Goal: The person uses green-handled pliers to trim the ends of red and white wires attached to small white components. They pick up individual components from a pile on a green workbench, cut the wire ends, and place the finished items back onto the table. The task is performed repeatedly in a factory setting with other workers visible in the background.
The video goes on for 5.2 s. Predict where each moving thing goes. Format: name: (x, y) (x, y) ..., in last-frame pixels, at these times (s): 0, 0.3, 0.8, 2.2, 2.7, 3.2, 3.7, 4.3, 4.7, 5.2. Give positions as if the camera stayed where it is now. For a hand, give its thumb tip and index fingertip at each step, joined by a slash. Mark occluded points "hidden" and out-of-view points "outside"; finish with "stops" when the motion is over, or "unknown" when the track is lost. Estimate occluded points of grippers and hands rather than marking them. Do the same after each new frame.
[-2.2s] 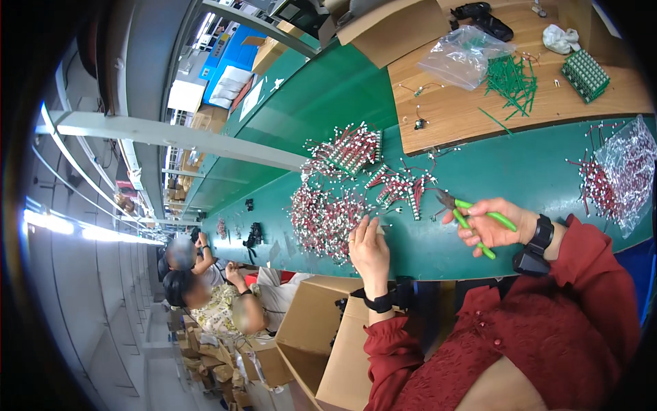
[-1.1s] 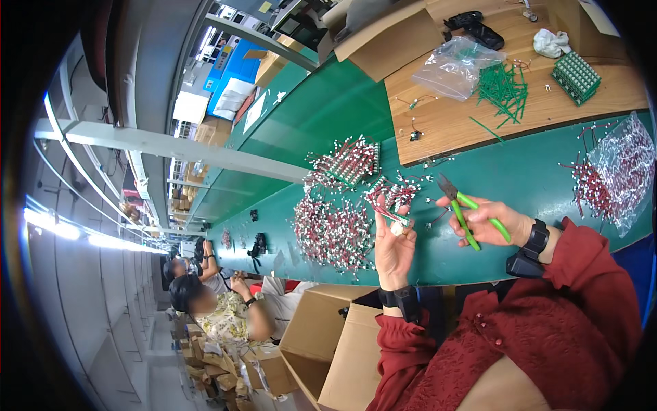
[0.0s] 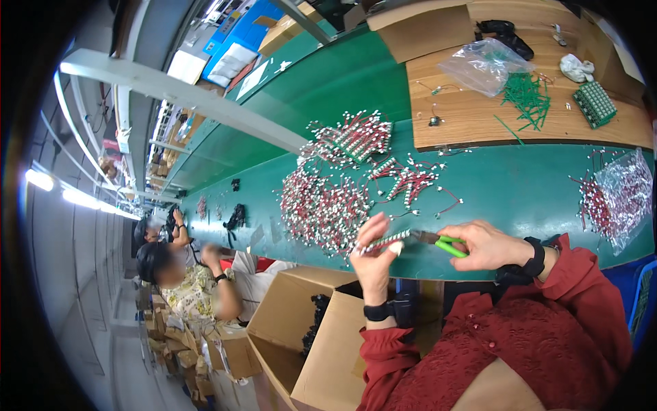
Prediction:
green-handled cutting pliers: (441, 241) (441, 266) (432, 257) (420, 269) (412, 215) (450, 205) (460, 231) (424, 250) (410, 243) (412, 249)
circuit board strip with red wires: (385, 242) (387, 257) (375, 258) (369, 267) (371, 247) (423, 233) (395, 235) (375, 245) (367, 242) (364, 247)
left hand: (400, 246)/(385, 230) (388, 266)/(377, 253) (392, 260)/(386, 250) (383, 267)/(375, 260) (383, 246)/(379, 241) (439, 238)/(438, 235) (405, 237)/(401, 226) (382, 247)/(378, 239) (375, 244)/(369, 238) (377, 248)/(369, 243)
right hand: (455, 266)/(442, 245) (452, 287)/(439, 267) (449, 280)/(436, 261) (428, 288)/(416, 277) (410, 235)/(406, 220) (448, 226)/(433, 209) (461, 252)/(449, 223) (433, 265)/(419, 262) (418, 265)/(415, 247) (422, 269)/(416, 253)

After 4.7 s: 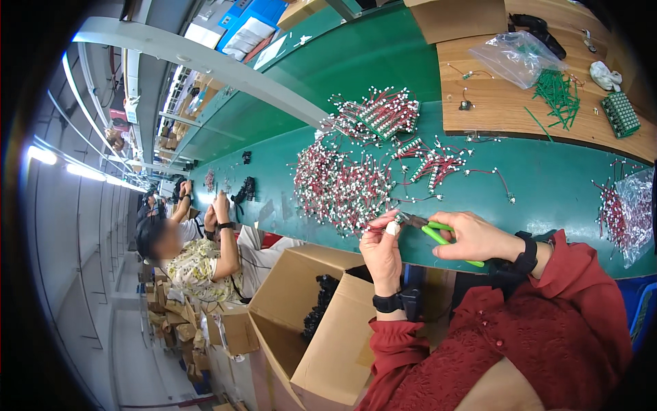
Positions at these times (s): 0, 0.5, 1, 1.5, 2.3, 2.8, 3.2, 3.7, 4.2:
right hand: (438, 252)/(435, 233) (443, 257)/(436, 239) (432, 245)/(428, 229) (437, 239)/(423, 245) (436, 251)/(427, 247) (430, 249)/(429, 231) (433, 248)/(433, 226) (434, 239)/(424, 246) (435, 252)/(432, 235)

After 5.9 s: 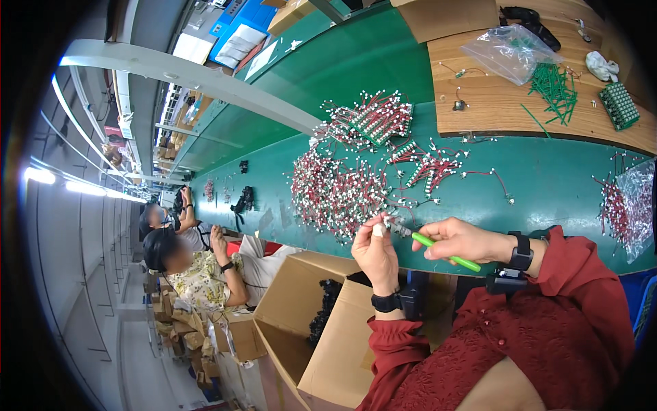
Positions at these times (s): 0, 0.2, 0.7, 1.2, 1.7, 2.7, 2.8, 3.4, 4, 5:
green-handled cutting pliers: (423, 239) (419, 231) (484, 211) (493, 205) (490, 213) (490, 212) (490, 204) (489, 227) (482, 220) (460, 237)
circuit board strip with red wires: (402, 152) (402, 152) (402, 152) (402, 152) (441, 176) (411, 182) (423, 198) (439, 215) (421, 217) (402, 242)
left hand: (376, 226)/(374, 220) (372, 222)/(365, 210) (401, 225)/(405, 211) (404, 188)/(402, 173) (415, 187)/(416, 175) (409, 195)/(403, 153) (422, 224)/(407, 166) (425, 225)/(423, 217) (405, 223)/(403, 216) (419, 241)/(413, 233)
right hand: (425, 253)/(420, 253) (413, 228)/(413, 245) (498, 202)/(472, 228) (503, 198)/(478, 219) (496, 207)/(476, 227) (497, 208)/(474, 223) (502, 199)/(472, 211) (491, 254)/(466, 218) (489, 253)/(469, 220) (474, 260)/(455, 234)

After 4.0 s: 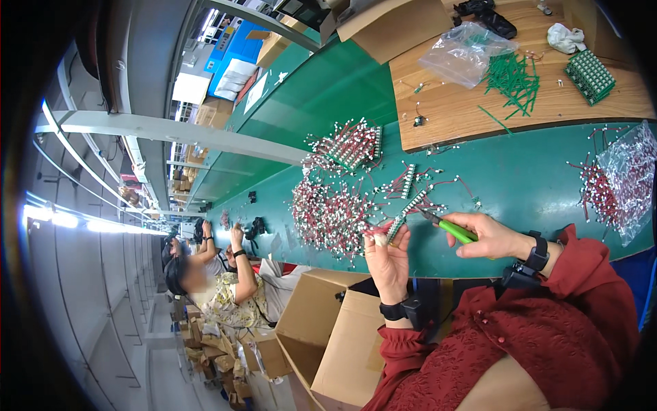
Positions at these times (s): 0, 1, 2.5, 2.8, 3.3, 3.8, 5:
green-handled cutting pliers: (450, 226) (431, 244) (406, 252) (407, 236) (407, 247) (400, 241) (397, 240)
circuit board strip with red wires: (393, 229) (381, 252) (364, 247) stops
left hand: (379, 237)/(378, 230) (396, 250)/(389, 244) (372, 249)/(364, 244) (364, 245)/(361, 238) (375, 248)/(368, 244) (368, 245)/(362, 241) (364, 248)/(359, 244)
right hand: (459, 256)/(439, 227) (445, 264)/(427, 241) (416, 274)/(403, 269) (417, 260)/(408, 239) (424, 269)/(415, 248) (415, 262)/(406, 236) (410, 262)/(405, 245)

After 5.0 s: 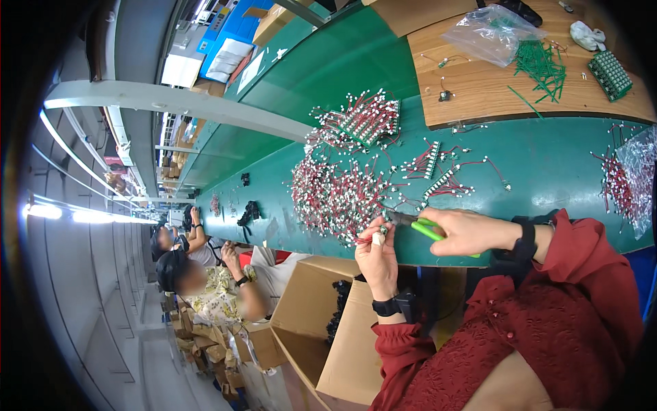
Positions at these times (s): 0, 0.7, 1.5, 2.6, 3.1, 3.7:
right hand: (437, 250)/(428, 231) (438, 254)/(433, 229) (431, 245)/(425, 217) (429, 254)/(425, 225) (434, 260)/(426, 235) (425, 247)/(417, 243)

